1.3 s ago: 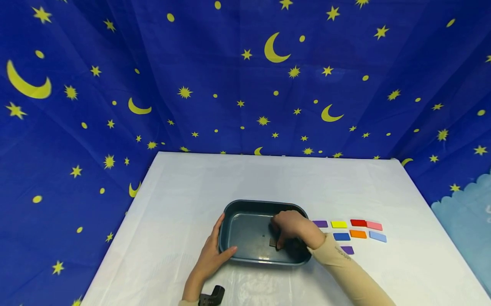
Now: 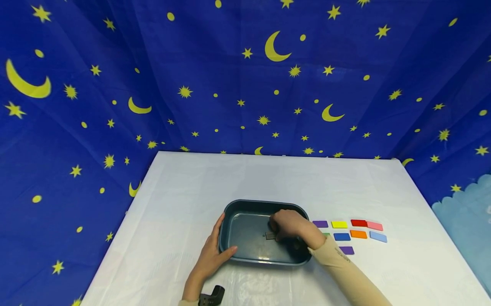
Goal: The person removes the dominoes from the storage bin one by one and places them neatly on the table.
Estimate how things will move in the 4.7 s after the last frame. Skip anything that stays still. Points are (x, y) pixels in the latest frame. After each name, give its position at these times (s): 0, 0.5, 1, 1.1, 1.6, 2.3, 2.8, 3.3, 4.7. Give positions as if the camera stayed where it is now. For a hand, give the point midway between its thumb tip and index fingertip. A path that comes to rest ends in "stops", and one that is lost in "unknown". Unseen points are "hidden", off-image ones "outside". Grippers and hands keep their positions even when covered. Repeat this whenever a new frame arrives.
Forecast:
black domino: (271, 235) (269, 235) (268, 231) (268, 231) (269, 227) (287, 214) (315, 212) (342, 222) (360, 245)
right hand: (275, 236) (273, 234) (271, 232) (272, 231) (271, 224) (283, 212) (314, 208) (343, 217) (365, 240)

